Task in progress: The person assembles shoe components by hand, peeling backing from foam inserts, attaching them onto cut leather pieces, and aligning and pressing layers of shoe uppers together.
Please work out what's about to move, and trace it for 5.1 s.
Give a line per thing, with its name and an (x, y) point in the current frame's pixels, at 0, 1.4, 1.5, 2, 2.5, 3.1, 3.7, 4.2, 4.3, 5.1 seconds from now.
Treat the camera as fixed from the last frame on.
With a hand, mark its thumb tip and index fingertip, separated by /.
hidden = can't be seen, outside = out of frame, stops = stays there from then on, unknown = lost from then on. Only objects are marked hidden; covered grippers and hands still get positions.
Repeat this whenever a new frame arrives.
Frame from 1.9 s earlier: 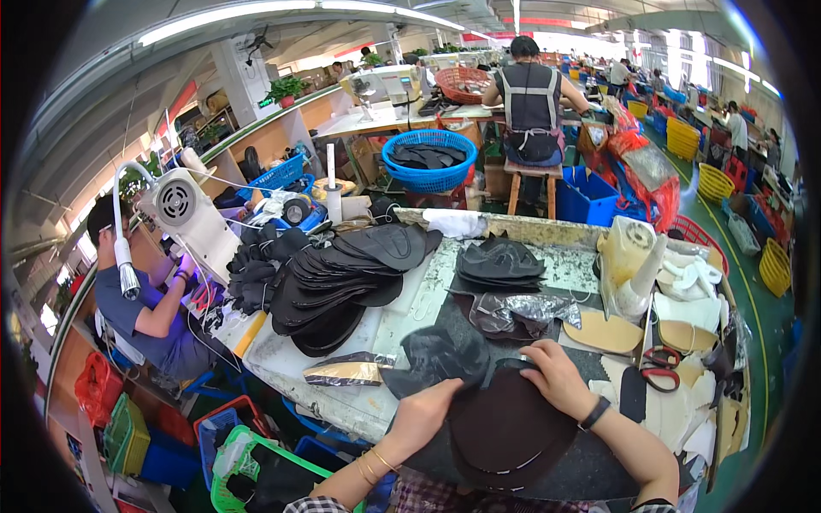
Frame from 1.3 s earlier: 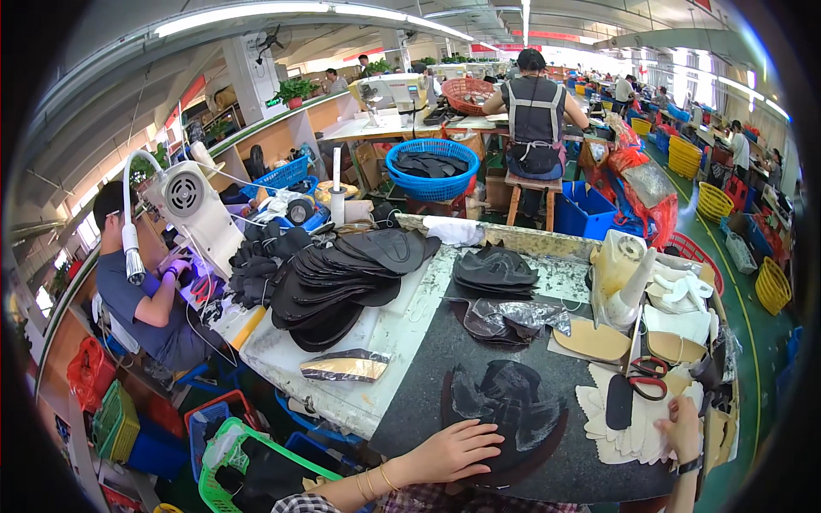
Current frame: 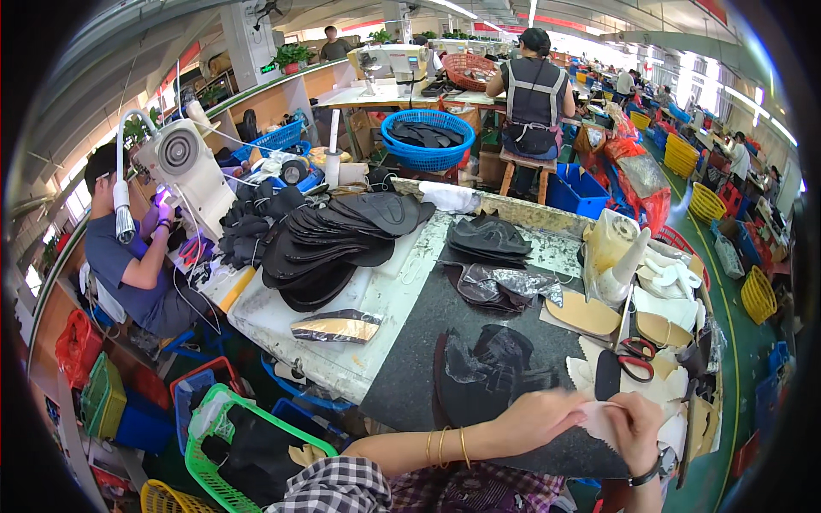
white serrated toe insert: (600, 421) (467, 459) (471, 463) (486, 401) (489, 408) (495, 393) stops
tan backing paper: (600, 421) (447, 425) (424, 439) (461, 443) stops
dark brown fabric lining: (503, 286) (503, 286) (503, 286) (503, 286) (503, 286) (456, 306) (481, 361) (485, 362) (470, 384) (485, 437)
clear plastic backing film: (508, 283) (508, 283) (508, 283) (508, 283) (508, 283) (499, 322) (484, 372) (448, 388) (393, 439) hidden
left hand: (590, 405)/(600, 378) (435, 406)/(444, 426) (386, 394)/(379, 416) (463, 388)/(455, 390) (457, 403)/(438, 388) (469, 302)/(504, 317) (477, 343)/(487, 355) (431, 356)/(435, 362) (405, 417)/(407, 427) (475, 412)/(517, 420)
right hand: (615, 409)/(616, 403) (508, 494)/(500, 486) (524, 498)/(525, 487) (535, 401)/(545, 399) (529, 410)/(540, 399) (488, 346)/(484, 333) (493, 352)/(494, 339) (499, 316)/(513, 318) (490, 332)/(501, 326) (527, 368)/(525, 361)

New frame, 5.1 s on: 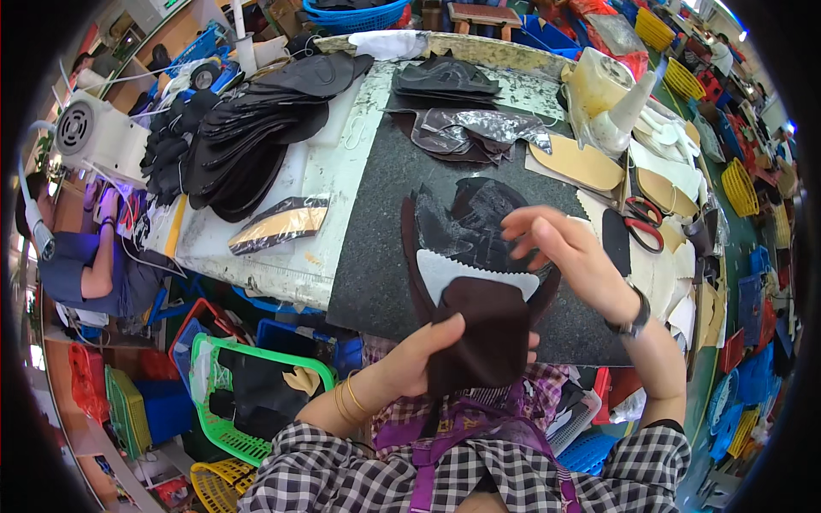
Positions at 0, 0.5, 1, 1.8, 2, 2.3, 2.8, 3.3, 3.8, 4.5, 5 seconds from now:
dark brown fabric lining: (481, 333) (473, 291) (462, 203) (471, 303) (465, 305) (478, 292) (486, 247) (471, 197) (466, 168) (482, 267) (489, 249)
left hand: (463, 309)/(517, 306) (423, 261)/(466, 272) (404, 211)/(410, 187) (467, 361)/(489, 346) (466, 361)/(487, 348) (457, 388)/(473, 378) (456, 292)/(475, 272) (410, 152)/(421, 143) (411, 159)/(399, 150) (471, 371)/(488, 330) (500, 321)/(497, 272)
right hand: (524, 239)/(517, 227) (506, 268)/(503, 263) (534, 231)/(540, 211) (500, 281)/(503, 274) (487, 285)/(494, 280) (502, 207)/(505, 203) (496, 304)/(479, 259) (517, 203)/(508, 192) (529, 165)/(522, 144) (526, 314)/(505, 298) (519, 293)/(517, 274)

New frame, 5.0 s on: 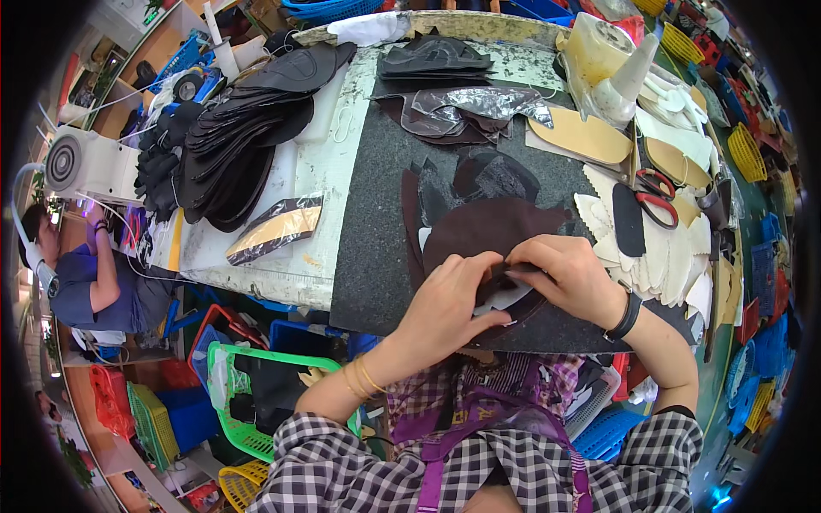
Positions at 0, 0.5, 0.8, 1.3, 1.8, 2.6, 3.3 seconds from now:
dark brown fabric lining: (490, 237) (484, 251) (486, 361) (477, 302) (482, 306) (477, 262) (479, 254)
left hand: (506, 314)/(499, 262) (403, 191)/(451, 203) (402, 322)/(406, 298) (415, 264)/(409, 249) (410, 273)/(413, 258) (432, 210)/(420, 185) (515, 337)/(496, 274)
right hand: (525, 283)/(521, 263) (533, 249)/(537, 237) (559, 345)/(534, 322) (531, 295)/(533, 296) (533, 298)/(531, 297) (530, 245)/(534, 254) (538, 253)/(549, 244)

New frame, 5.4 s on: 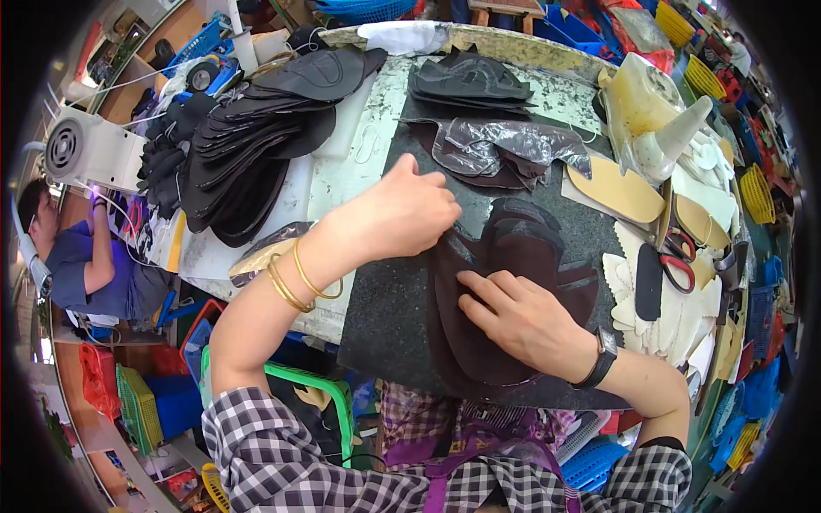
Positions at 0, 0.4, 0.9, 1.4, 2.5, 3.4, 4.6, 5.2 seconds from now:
black leather shoe upper: (467, 78) (467, 78) (467, 78) (468, 70) (520, 289) stops
white serrated toe insert: hidden hidden hidden hidden (674, 318) (615, 348) (487, 431) (520, 350)
tan backing paper: hidden hidden hidden hidden hidden (611, 347) (482, 418) (482, 418)
left hand: (435, 228)/(426, 227) (448, 251)/(437, 232) (424, 153)/(430, 140) (460, 92)/(450, 85) (519, 384)/(525, 353) (540, 369)/(541, 367) (427, 399)/(443, 395) (475, 346)/(457, 343)
right hand: (491, 324)/(473, 299) (484, 321)/(474, 298) (491, 316)/(472, 291) (505, 174)/(500, 154) (664, 294)/(680, 291) (637, 331)/(644, 319) (568, 407)/(574, 396) (566, 341)/(581, 326)

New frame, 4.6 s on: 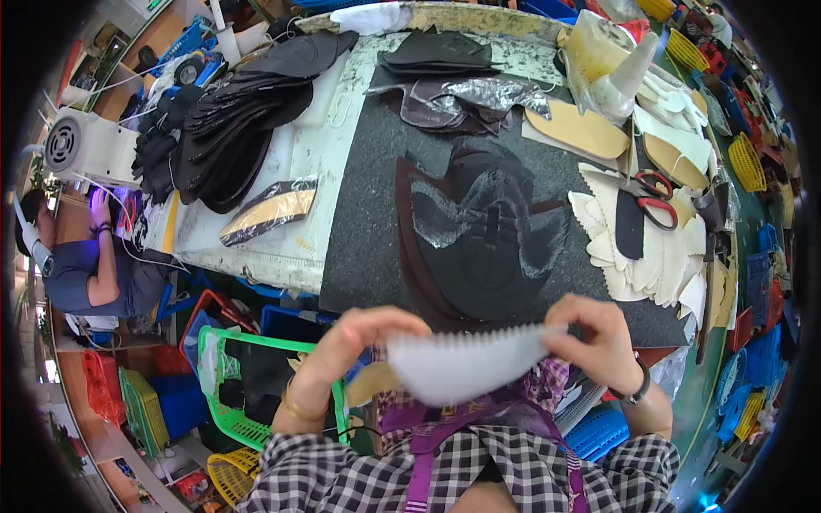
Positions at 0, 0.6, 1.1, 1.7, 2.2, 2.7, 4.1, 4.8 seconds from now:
white serrated toe insert: (464, 364) (492, 287) (498, 289) (487, 286) stops
dark brown fabric lining: (464, 103) (464, 103) (463, 109) (487, 201) (484, 219) (469, 148) (484, 280) (486, 377)
clear plastic backing film: (472, 99) (472, 99) (467, 108) (477, 159) (488, 234) (482, 196) hidden hidden
left hand: (401, 332)/(420, 333) (449, 285)/(431, 282) (445, 277)/(467, 261) (353, 200)/(463, 205) (447, 189)/(464, 203) (467, 221)/(484, 220) (426, 231)/(488, 222) (423, 367)/(421, 361)
right hand: (548, 339)/(554, 328) (540, 276)/(554, 260) (481, 115)/(489, 102) (479, 91)/(477, 93) (469, 237)/(458, 180) (468, 133)/(473, 139) (541, 206)/(513, 225) (556, 361)/(525, 336)

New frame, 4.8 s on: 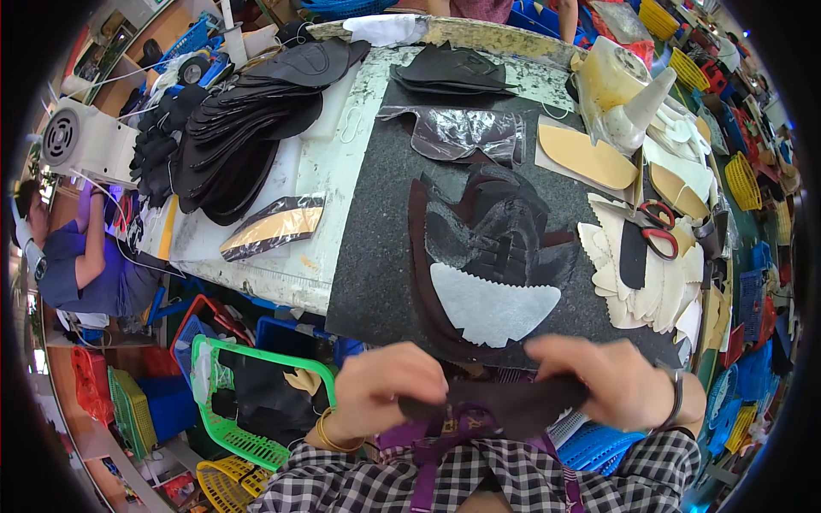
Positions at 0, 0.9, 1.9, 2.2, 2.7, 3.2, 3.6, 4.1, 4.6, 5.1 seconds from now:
dark brown fabric lining: (498, 405) (482, 281) (491, 275) (499, 262) (485, 282) (500, 286) (490, 290) (488, 289) (495, 283) (498, 284)
left hand: (438, 396)/(436, 391) (431, 219)/(415, 225) (506, 358)/(501, 338) (503, 337)/(488, 285) (482, 359)/(497, 344) (485, 262)/(497, 222) (491, 233)/(485, 220) (487, 211)/(478, 203) (479, 304)/(489, 283) (467, 295)/(482, 281)
right hand: (565, 390)/(539, 369) (513, 249)/(521, 242) (561, 268)/(563, 272) (553, 247)/(543, 258) (560, 282)/(563, 281) (521, 257)/(536, 229) (522, 238)/(529, 231) (525, 231)/(529, 230) (525, 232)/(534, 225) (502, 232)/(512, 191)

